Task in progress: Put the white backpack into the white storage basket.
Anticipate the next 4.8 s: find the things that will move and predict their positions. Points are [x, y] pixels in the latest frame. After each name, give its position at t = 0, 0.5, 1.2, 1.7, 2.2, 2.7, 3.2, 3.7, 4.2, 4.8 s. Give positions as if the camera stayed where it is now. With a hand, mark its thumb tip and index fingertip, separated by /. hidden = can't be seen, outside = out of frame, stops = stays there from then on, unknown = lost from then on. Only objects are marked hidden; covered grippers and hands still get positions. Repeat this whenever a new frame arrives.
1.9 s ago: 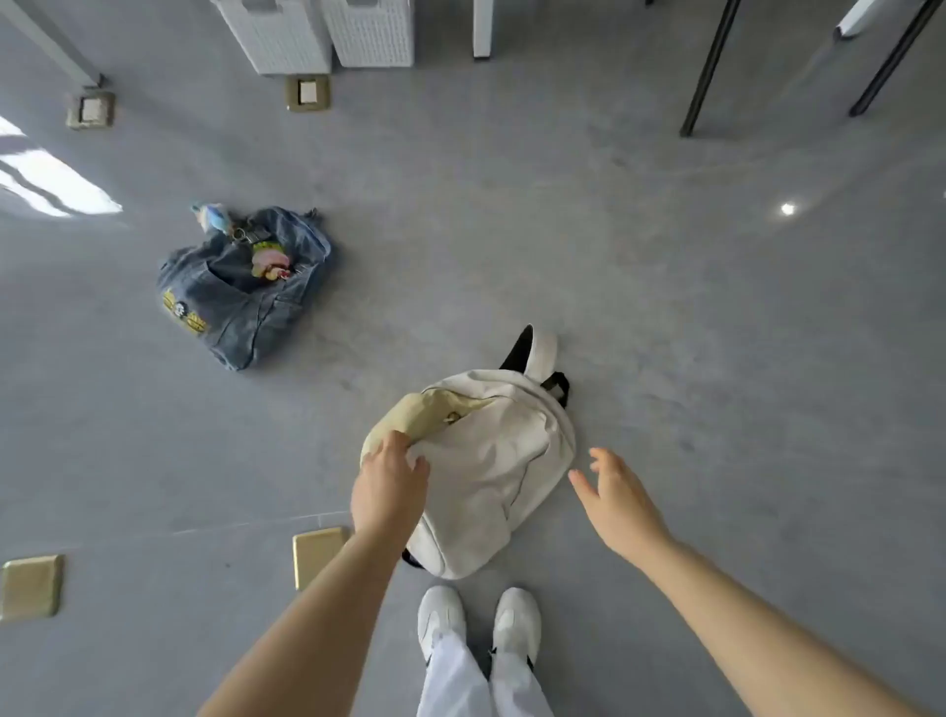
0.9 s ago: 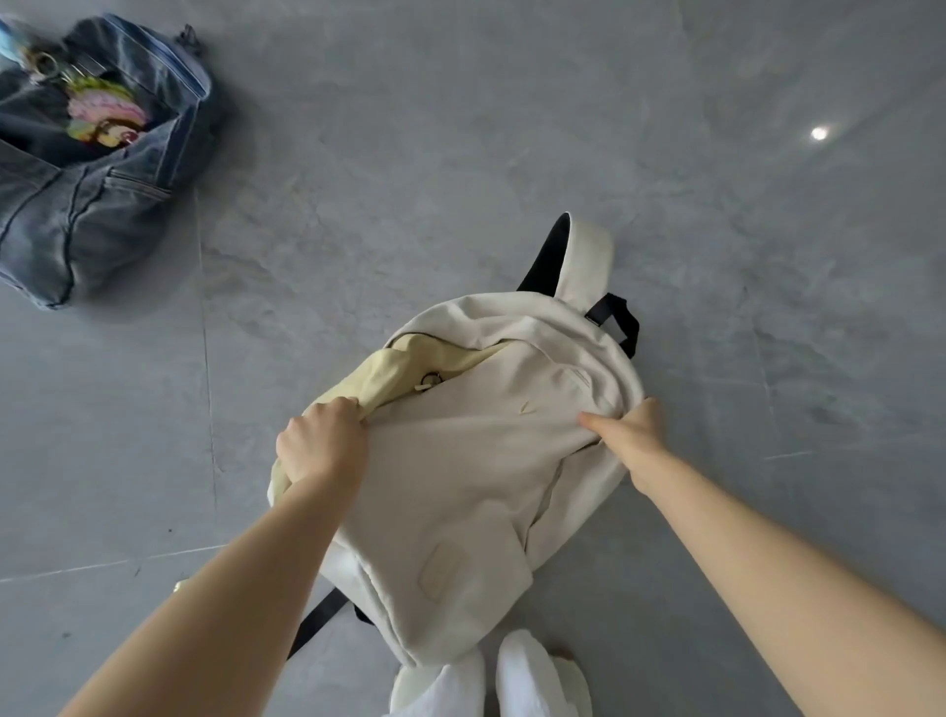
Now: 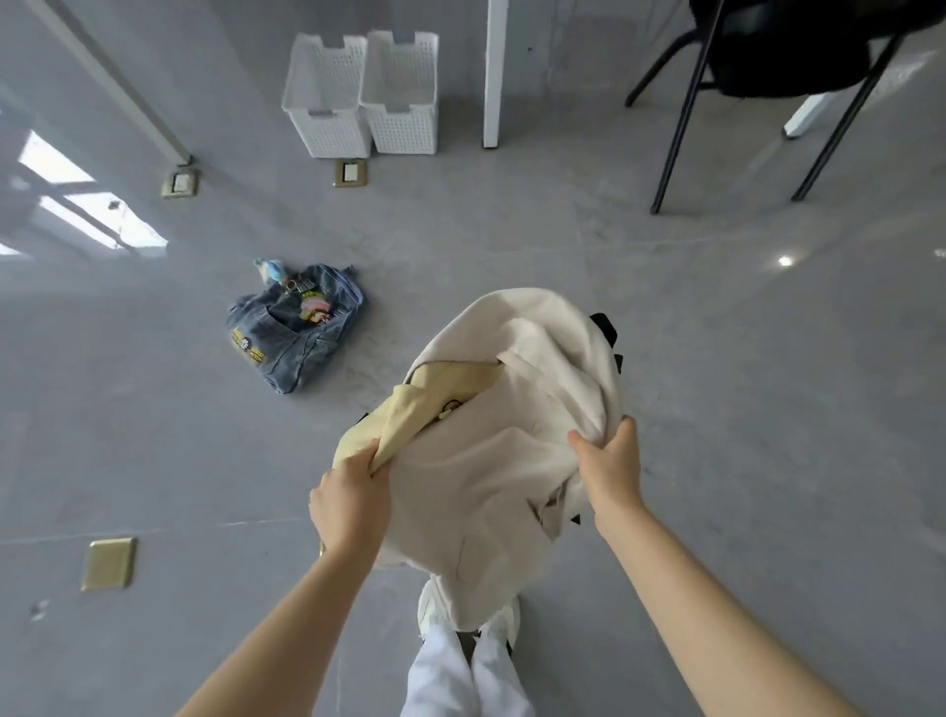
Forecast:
white backpack with yellow panel: [485, 441] [445, 342] [347, 26] outside outside outside [286, 12] [318, 64] [317, 63] [317, 24]
left hand: [375, 463]/[392, 456] [253, 366]/[275, 375] outside outside outside outside outside/[245, 9] [283, 47]/[287, 47] [283, 75]/[281, 75] [260, 3]/[270, 19]
right hand: [571, 430]/[597, 430] [606, 315]/[641, 320] [515, 37]/[556, 114] outside outside outside outside [340, 21]/[335, 20] [340, 21]/[335, 17] outside

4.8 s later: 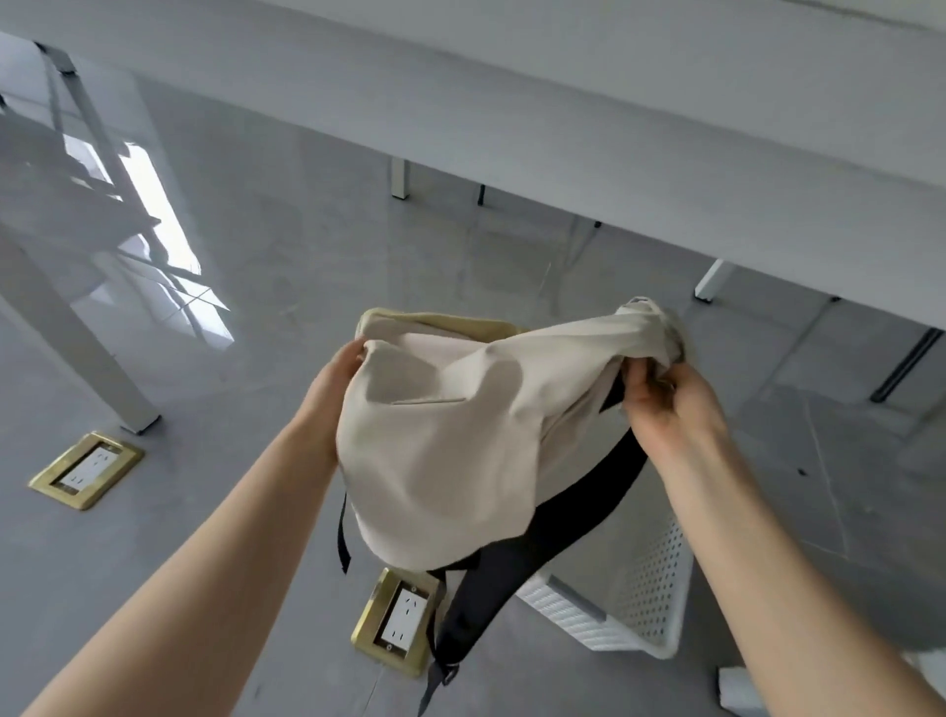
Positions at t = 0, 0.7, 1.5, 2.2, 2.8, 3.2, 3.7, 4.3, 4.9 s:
white backpack with yellow panel: [485, 429] [497, 377] [512, 433] [558, 356] [523, 414] [520, 412] [509, 417] [482, 412] [500, 425]
left hand: [375, 336]/[388, 355] [387, 296]/[397, 309] [425, 450]/[424, 451] [431, 380]/[445, 386] [431, 505]/[432, 490] [441, 426]/[431, 443] [445, 493]/[442, 442] [447, 388]/[432, 354] [504, 352]/[497, 388]
right hand: [645, 358]/[640, 328] [681, 318]/[690, 298] [667, 407]/[667, 389] [709, 351]/[718, 323] [639, 350]/[654, 311] [606, 323]/[620, 278] [515, 376]/[507, 348] [527, 401]/[576, 355] [531, 328]/[542, 341]

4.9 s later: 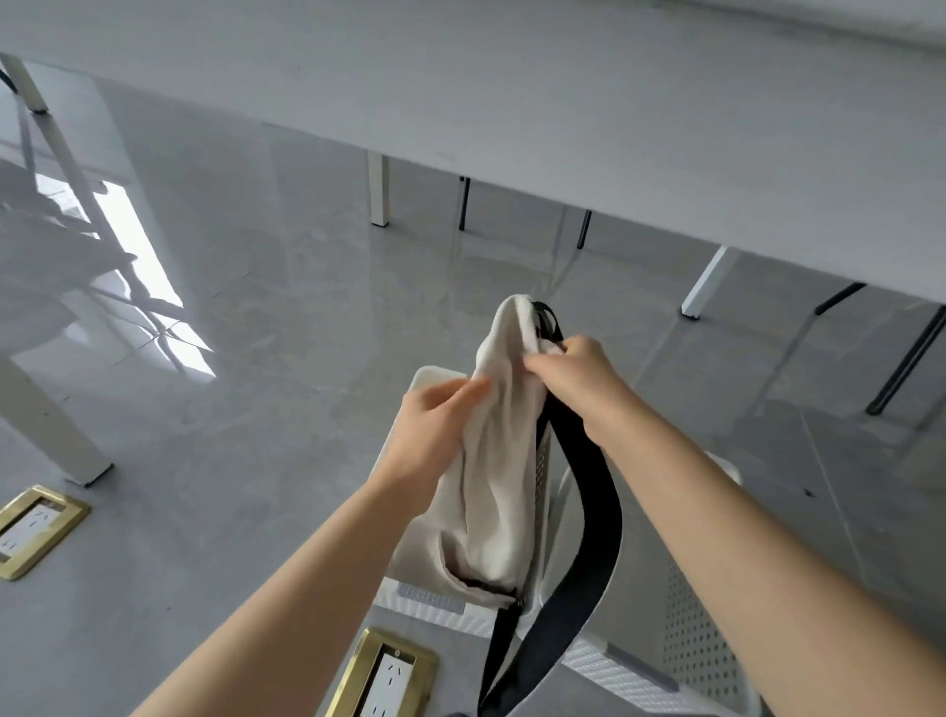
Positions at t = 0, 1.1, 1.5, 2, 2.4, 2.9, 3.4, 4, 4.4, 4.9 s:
white backpack with yellow panel: [485, 466] [474, 449] [437, 471] [433, 458] [431, 455] [416, 460] [402, 465] [408, 469] [389, 474] [393, 487]
left hand: [486, 382]/[480, 424] [441, 379]/[431, 377] [433, 367]/[420, 359] [407, 312]/[386, 333] [400, 312]/[388, 328] [360, 333]/[349, 353] [342, 352]/[327, 378] [353, 352]/[349, 325] [352, 478]/[281, 463] [304, 476]/[299, 470]
right hand: [515, 354]/[528, 368] [543, 360]/[543, 373] [435, 352]/[437, 360] [501, 586]/[519, 536] [483, 589]/[507, 531] [522, 350]/[554, 331] [439, 542]/[441, 493] [507, 402]/[506, 375] [400, 399]/[422, 348] [428, 381]/[425, 370]

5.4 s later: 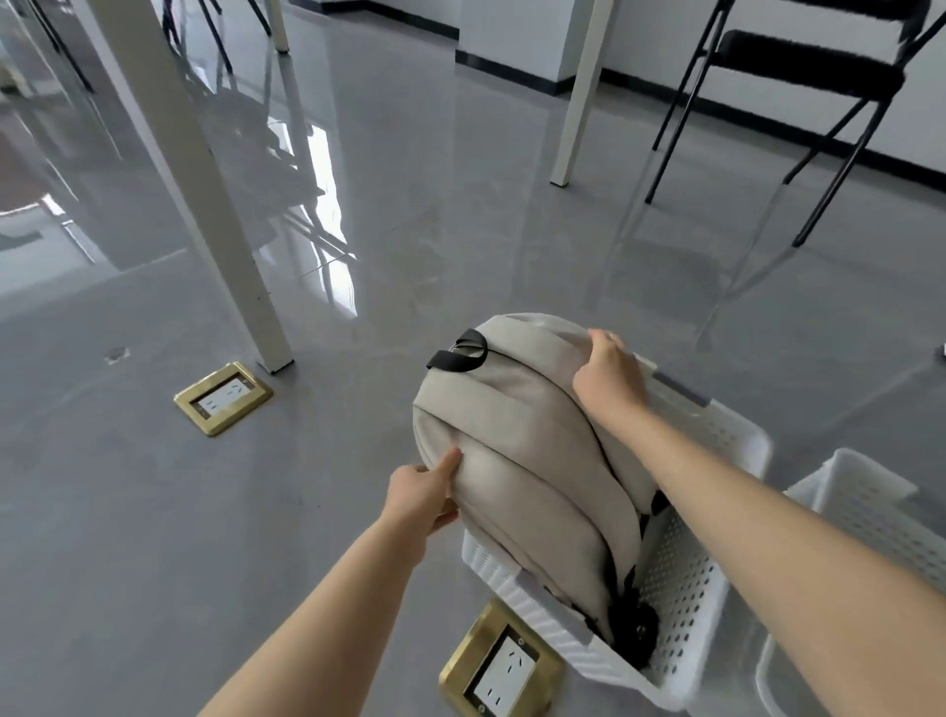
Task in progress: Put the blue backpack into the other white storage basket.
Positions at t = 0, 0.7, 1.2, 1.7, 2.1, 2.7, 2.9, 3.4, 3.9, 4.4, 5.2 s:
white backpack with yellow panel: [535, 461] [538, 441] stops
left hand: [459, 447]/[454, 475] outside outside unknown
right hand: [600, 369]/[596, 333] outside outside outside unknown

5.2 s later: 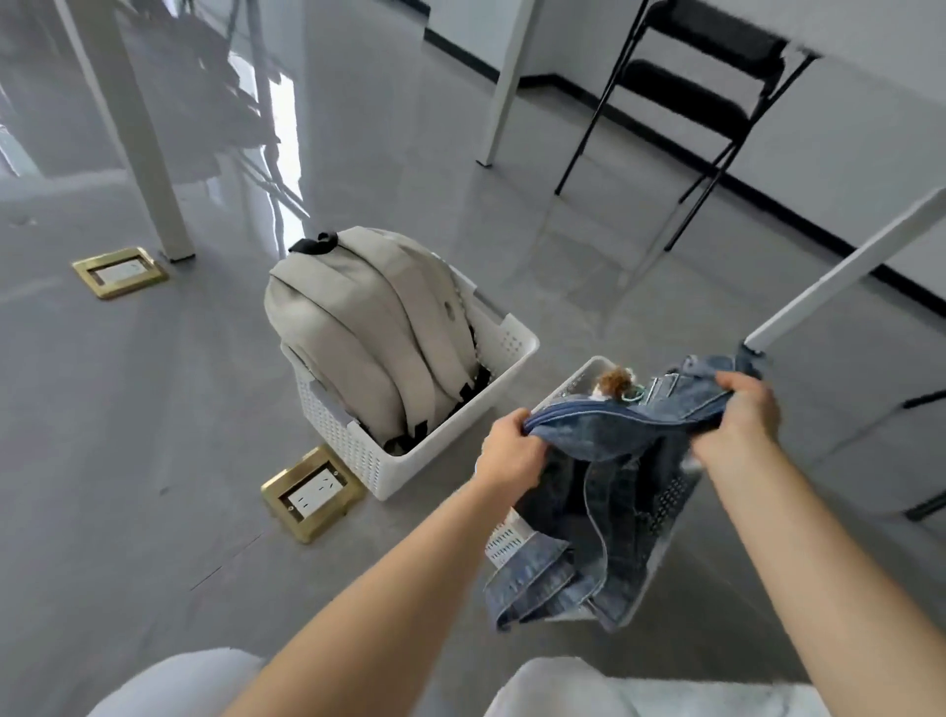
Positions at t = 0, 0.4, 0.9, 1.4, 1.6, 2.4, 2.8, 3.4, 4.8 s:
blue denim backpack: [606, 480] [602, 495] [511, 456] [510, 434] [501, 429] [499, 424] [505, 412] [535, 411] [525, 415]
left hand: [543, 439]/[556, 439] [548, 484]/[536, 496] [407, 414]/[406, 433] [446, 389]/[436, 402] [439, 411]/[422, 406] [434, 381]/[442, 361] [483, 329]/[485, 339] [566, 290]/[563, 294] [571, 272]/[562, 287]
right hand: [705, 377]/[710, 366] [676, 372]/[686, 372] [564, 326]/[578, 321] [582, 301]/[608, 288] [548, 348]/[546, 286] [500, 425]/[490, 418] [486, 460]/[485, 453] [628, 362]/[619, 351] [593, 407]/[594, 400]

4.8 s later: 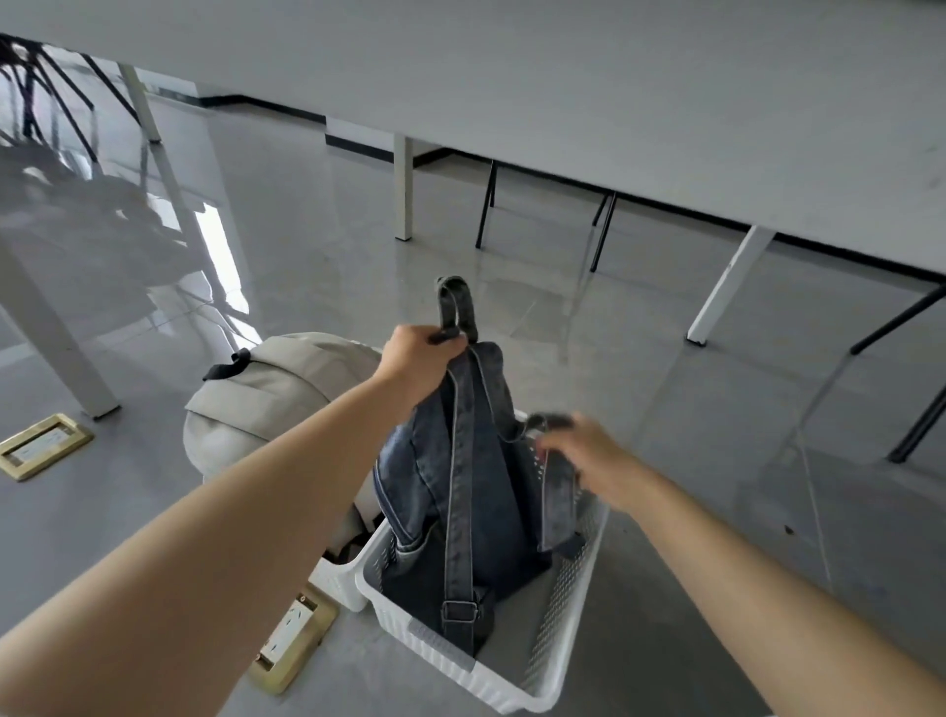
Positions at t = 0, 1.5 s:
blue denim backpack: [461, 488] [438, 517]
left hand: [463, 336]/[461, 351] [352, 497]/[345, 513]
right hand: [527, 458]/[532, 449] [444, 410]/[470, 394]

